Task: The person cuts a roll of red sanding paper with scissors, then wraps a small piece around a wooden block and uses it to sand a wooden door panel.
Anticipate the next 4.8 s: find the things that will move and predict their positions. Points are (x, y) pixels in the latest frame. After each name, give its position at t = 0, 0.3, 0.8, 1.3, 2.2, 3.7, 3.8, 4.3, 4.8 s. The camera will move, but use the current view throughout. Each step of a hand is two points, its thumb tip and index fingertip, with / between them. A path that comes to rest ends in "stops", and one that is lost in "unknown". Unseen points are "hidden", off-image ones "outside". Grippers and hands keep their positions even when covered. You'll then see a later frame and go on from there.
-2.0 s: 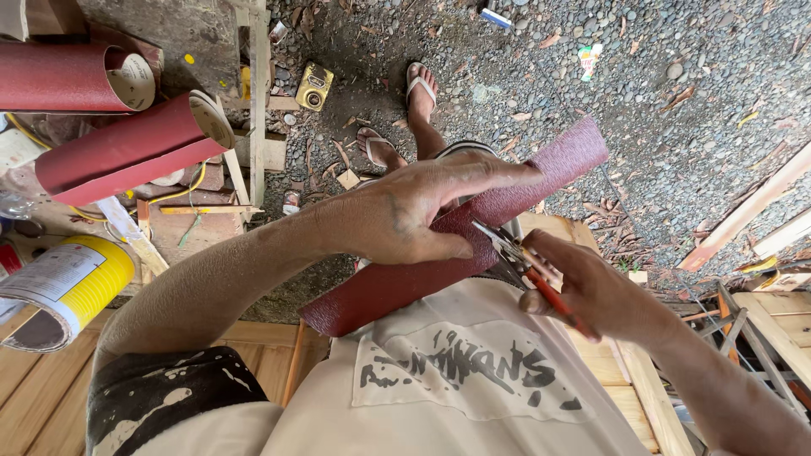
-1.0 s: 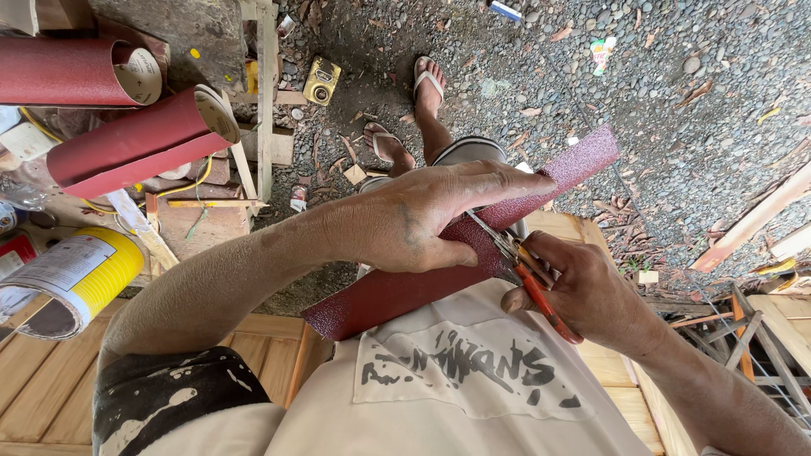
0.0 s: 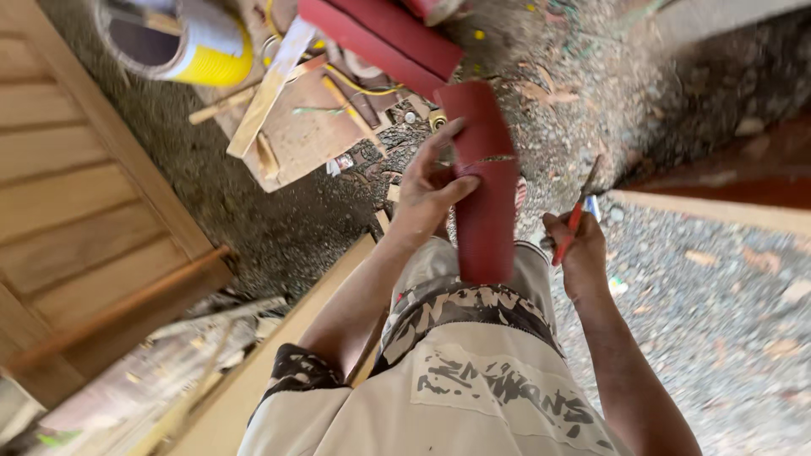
orange-handled scissors: (577, 215) (453, 192) (335, 172) (402, 225) (419, 166) (459, 272) (458, 275) (451, 292) (462, 311)
red sandpaper piece: (484, 190) (350, 241) (320, 294) (382, 259) (365, 207) (348, 235) (350, 240) (355, 246) (362, 266)
red sandpaper piece: hidden hidden hidden (335, 184) (309, 124) stops
left hand: (473, 184)/(459, 124) (339, 232)/(308, 201) (295, 292)/(267, 275) (306, 209)/(293, 196) (356, 248)/(335, 195) (342, 281)/(335, 213) (345, 286)/(339, 222) (351, 291)/(350, 224) (360, 309)/(360, 241)
right hand: (547, 220)/(556, 224) (449, 207)/(461, 193) (328, 194)/(335, 185) (389, 243)/(400, 226) (394, 202)/(408, 184) (452, 301)/(475, 277) (461, 318)/(466, 275) (450, 336)/(461, 294) (456, 334)/(476, 323)

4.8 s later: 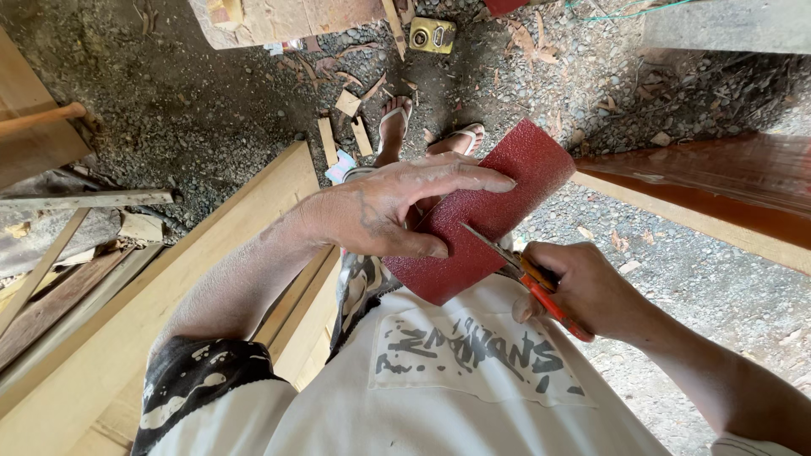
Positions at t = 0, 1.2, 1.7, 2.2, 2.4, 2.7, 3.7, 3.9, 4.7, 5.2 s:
orange-handled scissors: (526, 275) (529, 285) (576, 252) (422, 23) outside outside stops
red sandpaper piece: (479, 213) (516, 240) (504, 251) (318, 154) (299, 143) (276, 121) (279, 142) (270, 186) (271, 169) (270, 149)
red sandpaper piece: hidden hidden (553, 151) (286, 71) (269, 58) (288, 41) hidden hidden hidden hidden
left hand: (446, 263)/(505, 182) (480, 289)/(559, 220) (499, 242)/(549, 160) (310, 144)/(282, 73) (289, 135)/(265, 63) (272, 111)/(271, 45) (273, 136)/(274, 139) (261, 177)/(261, 186) (263, 158)/(264, 158) (260, 137)/(262, 139)
right hand: (510, 297)/(519, 286) (521, 311)/(535, 308) (571, 266)/(583, 267) (412, 47)/(432, 43) outside outside/(313, 15) (271, 38)/(275, 39) (244, 14)/(260, 1) (269, 1)/(280, 7) outside

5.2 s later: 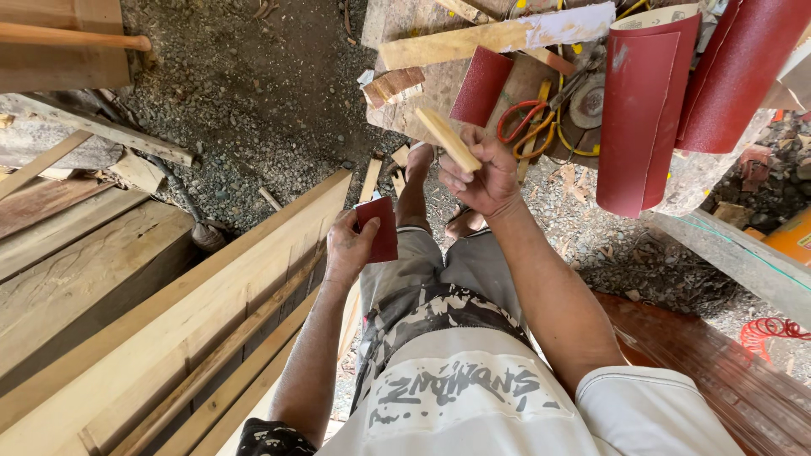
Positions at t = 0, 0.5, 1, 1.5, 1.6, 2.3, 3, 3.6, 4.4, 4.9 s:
red sandpaper piece: (376, 231) (363, 245) (357, 231) (427, 214) (462, 226) (534, 409) outside outside outside outside
red sandpaper piece: (482, 86) (482, 86) (479, 82) (560, 252) (590, 306) (540, 430) (609, 452) outside outside outside
small pale wooden block: (447, 139) (452, 166) (458, 137) (546, 315) (567, 366) outside outside outside outside outside
left hand: (375, 220)/(371, 216) (361, 232)/(357, 230) (359, 216)/(357, 211) (444, 208)/(443, 196) (485, 222)/(486, 214) (556, 416)/(541, 402) outside outside outside outside
right hand: (474, 148)/(464, 140) (471, 154)/(463, 151) (481, 92)/(467, 121) (571, 276)/(560, 254) (587, 322)/(584, 312) (530, 443)/(517, 450) outside outside outside outside

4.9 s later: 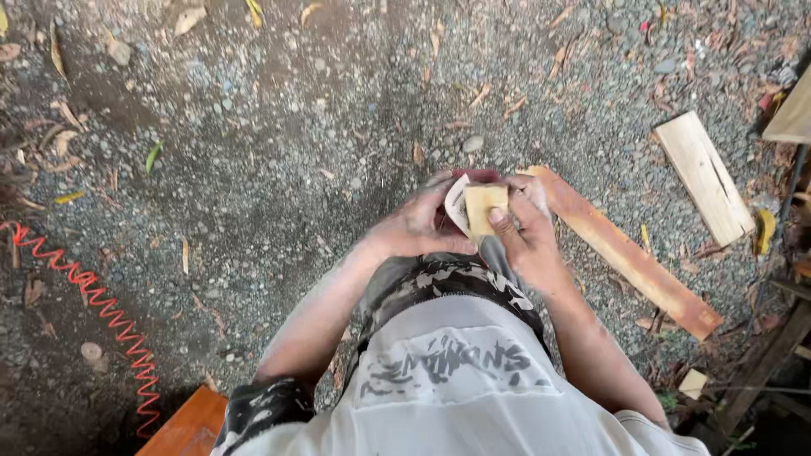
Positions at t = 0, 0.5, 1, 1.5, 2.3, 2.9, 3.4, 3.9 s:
red sandpaper piece: (461, 205) outside outside outside outside hidden hidden outside
red sandpaper piece: (469, 184) outside outside outside outside outside outside outside
small pale wooden block: (487, 209) outside outside outside outside hidden hidden hidden
left hand: (468, 253)/(482, 184) outside outside outside outside outside unknown
right hand: (493, 215)/(487, 198) outside outside outside outside unknown

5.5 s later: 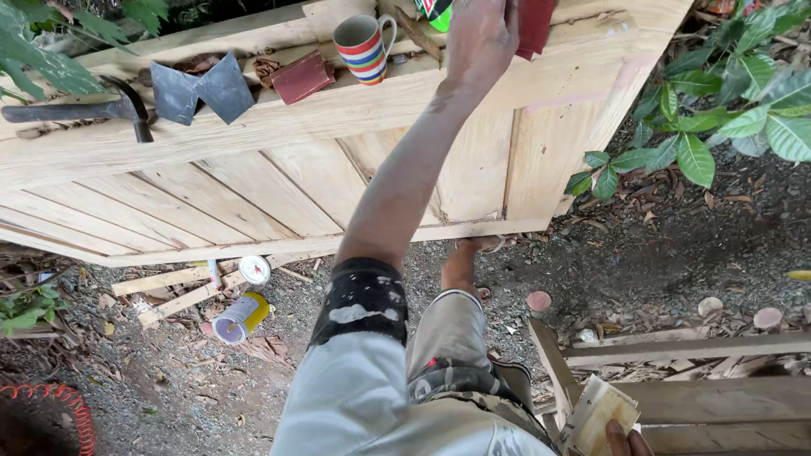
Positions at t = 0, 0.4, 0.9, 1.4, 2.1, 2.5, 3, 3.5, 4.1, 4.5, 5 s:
red sandpaper piece: (589, 412) (586, 398) (597, 372) (632, 249) outside outside outside outside (643, 344) outside outside
small pale wooden block: (608, 421) (602, 405) (613, 382) (645, 250) outside outside outside outside hidden hidden hidden
flat wooden block with dark spots: (332, 18) (337, 20) (319, 20) (413, 134) (464, 154) (611, 267) (550, 368) (561, 367) outside outside outside
right hand: (612, 410)/(605, 416) (601, 393)/(598, 400) (620, 375)/(620, 395) (652, 250)/(646, 266) (521, 129)/(525, 104) (608, 246)/(603, 240) (569, 350)/(553, 353) (583, 352)/(574, 357) outside outside outside

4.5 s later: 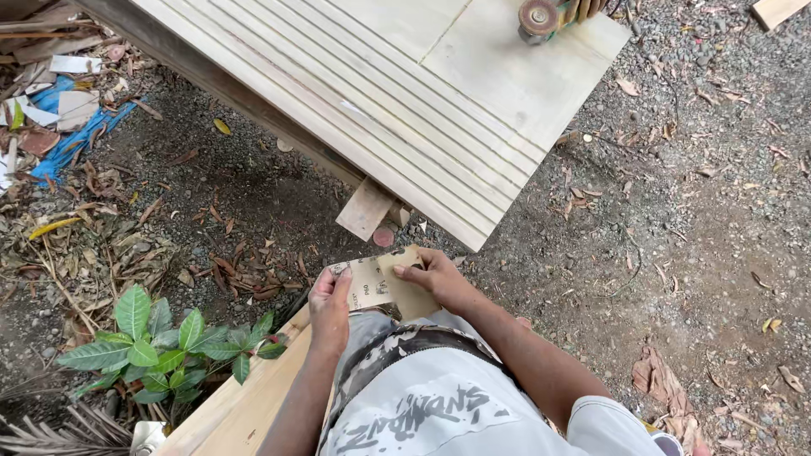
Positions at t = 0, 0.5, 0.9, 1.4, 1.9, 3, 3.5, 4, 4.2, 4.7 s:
red sandpaper piece: (362, 282) (417, 247) (419, 211) (443, 197) (456, 210) (494, 209) (512, 205) (509, 233) (504, 235) (474, 163)
flat wooden block with dark spots: (411, 282) (458, 259) (458, 221) (465, 212) (489, 220) (514, 212) (529, 211) (511, 239) (503, 243) (481, 181)
left hand: (345, 272)/(352, 268) (410, 244)/(421, 240) (410, 207)/(419, 209) (436, 204)/(445, 198) (442, 202)/(467, 200) (500, 245)/(495, 206) (517, 224)/(513, 196) (504, 240)/(500, 244) (494, 236)/(498, 237) (470, 174)/(472, 184)
right hand: (396, 271)/(394, 269) (453, 246)/(447, 245) (461, 206)/(462, 196) (463, 207)/(475, 192) (494, 209)/(490, 201) (542, 220)/(507, 199) (546, 220)/(524, 208) (523, 229)/(515, 223) (508, 225)/(499, 218) (485, 179)/(480, 173)

